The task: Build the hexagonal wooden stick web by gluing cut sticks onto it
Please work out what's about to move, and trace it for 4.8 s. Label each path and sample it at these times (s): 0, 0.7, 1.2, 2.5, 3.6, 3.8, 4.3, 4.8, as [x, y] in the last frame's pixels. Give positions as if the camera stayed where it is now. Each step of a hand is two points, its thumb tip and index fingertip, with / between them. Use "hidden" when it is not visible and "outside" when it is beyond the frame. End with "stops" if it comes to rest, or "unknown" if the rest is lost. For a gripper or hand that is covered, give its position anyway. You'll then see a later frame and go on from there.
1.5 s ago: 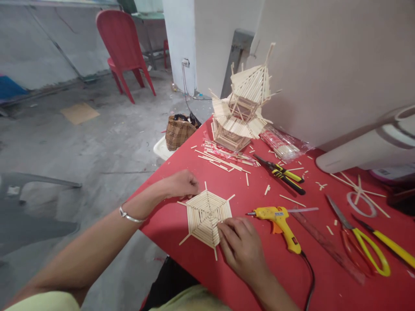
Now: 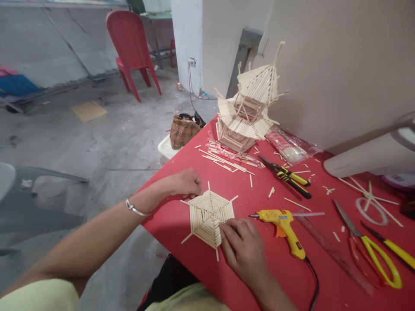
yellow hot glue gun: [282, 223] [282, 223] [282, 223] [282, 223] [291, 219] [291, 219] [242, 205] [244, 229]
thin wooden stick: hidden hidden hidden [248, 161] [178, 221] [181, 221] [176, 223] [171, 223]
left hand: [200, 195]/[196, 198] [185, 198]/[195, 195] [183, 200]/[192, 195] [206, 168]/[211, 166] [171, 248]/[171, 231] [174, 247]/[174, 230] [171, 246]/[174, 227] [167, 243]/[173, 227]
right hand: [225, 233]/[219, 224] [225, 233]/[219, 224] [226, 234]/[219, 227] [258, 169]/[259, 168] [291, 237]/[286, 229] [290, 245]/[287, 234] [229, 224]/[245, 216] [238, 243]/[243, 238]

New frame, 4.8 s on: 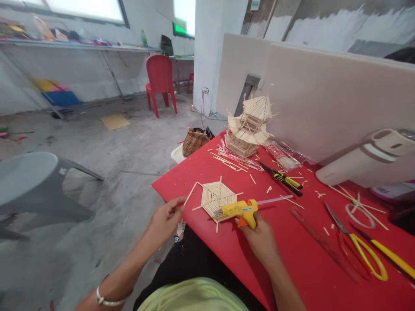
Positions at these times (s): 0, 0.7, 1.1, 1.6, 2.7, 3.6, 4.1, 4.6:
yellow hot glue gun: [244, 210] [249, 201] [255, 196] [262, 197] [267, 198] [270, 199] [271, 199] [291, 209]
thin wooden stick: [189, 195] [196, 192] [198, 192] [201, 190] [203, 192] [202, 192] [202, 192] [226, 176]
left hand: [187, 206]/[190, 201] [189, 201]/[192, 202] [190, 198]/[194, 200] [193, 203]/[196, 206] [194, 202]/[197, 206] [194, 202]/[196, 207] [194, 202]/[196, 207] [216, 190]/[215, 193]
right hand: [240, 219]/[244, 218] [245, 214]/[249, 214] [249, 208]/[252, 207] [253, 209]/[254, 209] [255, 209]/[255, 209] [255, 209]/[254, 208] [255, 209]/[254, 207] [276, 221]/[271, 214]

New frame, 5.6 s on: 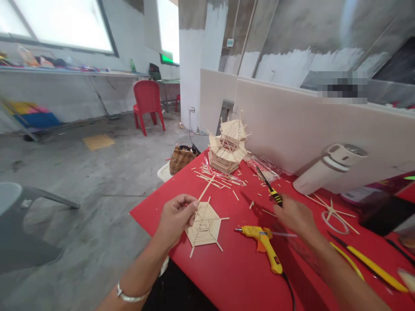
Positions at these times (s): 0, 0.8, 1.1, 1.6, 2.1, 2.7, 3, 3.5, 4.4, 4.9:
black and yellow pliers: [274, 194] [218, 221] [218, 222] [218, 218] [219, 218] [223, 234] [222, 235] [231, 221] [235, 224] [233, 206]
thin wooden stick: [206, 188] [209, 195] [211, 195] [213, 194] [214, 194] [215, 198] [218, 196] [214, 193] [208, 188] [210, 201]
left hand: [201, 201]/[197, 206] [200, 214]/[196, 217] [200, 216]/[198, 217] [200, 215]/[197, 230] [203, 214]/[198, 230] [200, 213]/[193, 229] [203, 210]/[197, 226] unknown
right hand: [275, 204]/[273, 200] [223, 239]/[220, 207] [224, 237]/[218, 211] [227, 232]/[218, 206] [228, 237]/[219, 211] [234, 258]/[217, 244] [234, 269]/[223, 258] [240, 250]/[223, 232] [249, 264]/[229, 245] [243, 226]/[240, 199]

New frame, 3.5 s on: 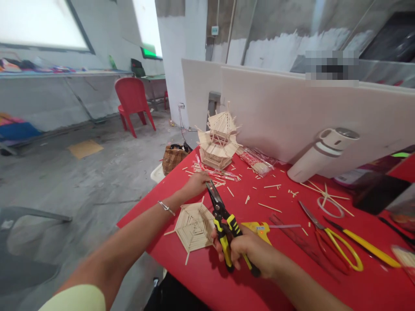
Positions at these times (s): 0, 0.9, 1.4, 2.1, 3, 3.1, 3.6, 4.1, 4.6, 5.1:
yellow hot glue gun: [259, 231] [259, 231] hidden hidden hidden [262, 233] [266, 228] [210, 200] [205, 196] [204, 197]
black and yellow pliers: [224, 224] [227, 227] [225, 206] [225, 204] [254, 195] stops
thin wooden stick: [202, 197] [195, 192] [198, 206] [198, 210] [171, 211] [171, 214] [174, 218] stops
right hand: [234, 255]/[216, 236] [244, 271]/[222, 251] [238, 226]/[232, 198] [240, 217]/[236, 206] unknown

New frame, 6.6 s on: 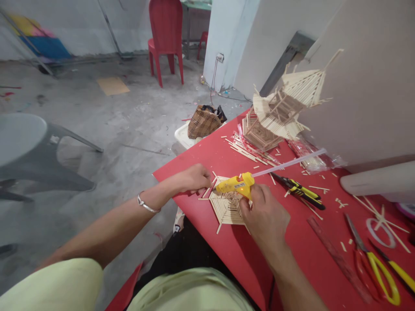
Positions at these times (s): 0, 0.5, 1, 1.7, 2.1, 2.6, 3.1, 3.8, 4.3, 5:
yellow hot glue gun: [240, 185] [236, 192] [239, 190] [244, 171] [244, 172] [282, 197] [284, 202] stops
right hand: [249, 194]/[250, 187] [247, 201]/[247, 195] [249, 199]/[249, 192] [252, 181]/[253, 174] [248, 181]/[252, 175] [283, 203]/[280, 207] [266, 210]/[266, 203] [247, 218]/[244, 213] [247, 215]/[246, 207] [246, 215]/[246, 206]

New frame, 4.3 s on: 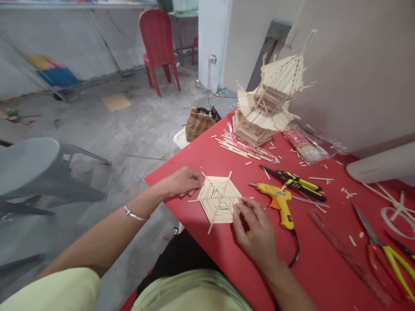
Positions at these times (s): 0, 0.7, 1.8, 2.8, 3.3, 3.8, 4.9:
left hand: [204, 187]/[197, 191] [204, 185]/[198, 189] [202, 182]/[195, 188] [198, 179]/[190, 187] [204, 183]/[194, 188] stops
right hand: [237, 214]/[235, 205] [237, 214]/[235, 205] [226, 201]/[224, 185] [226, 201]/[222, 187] [224, 203]/[217, 189] stops

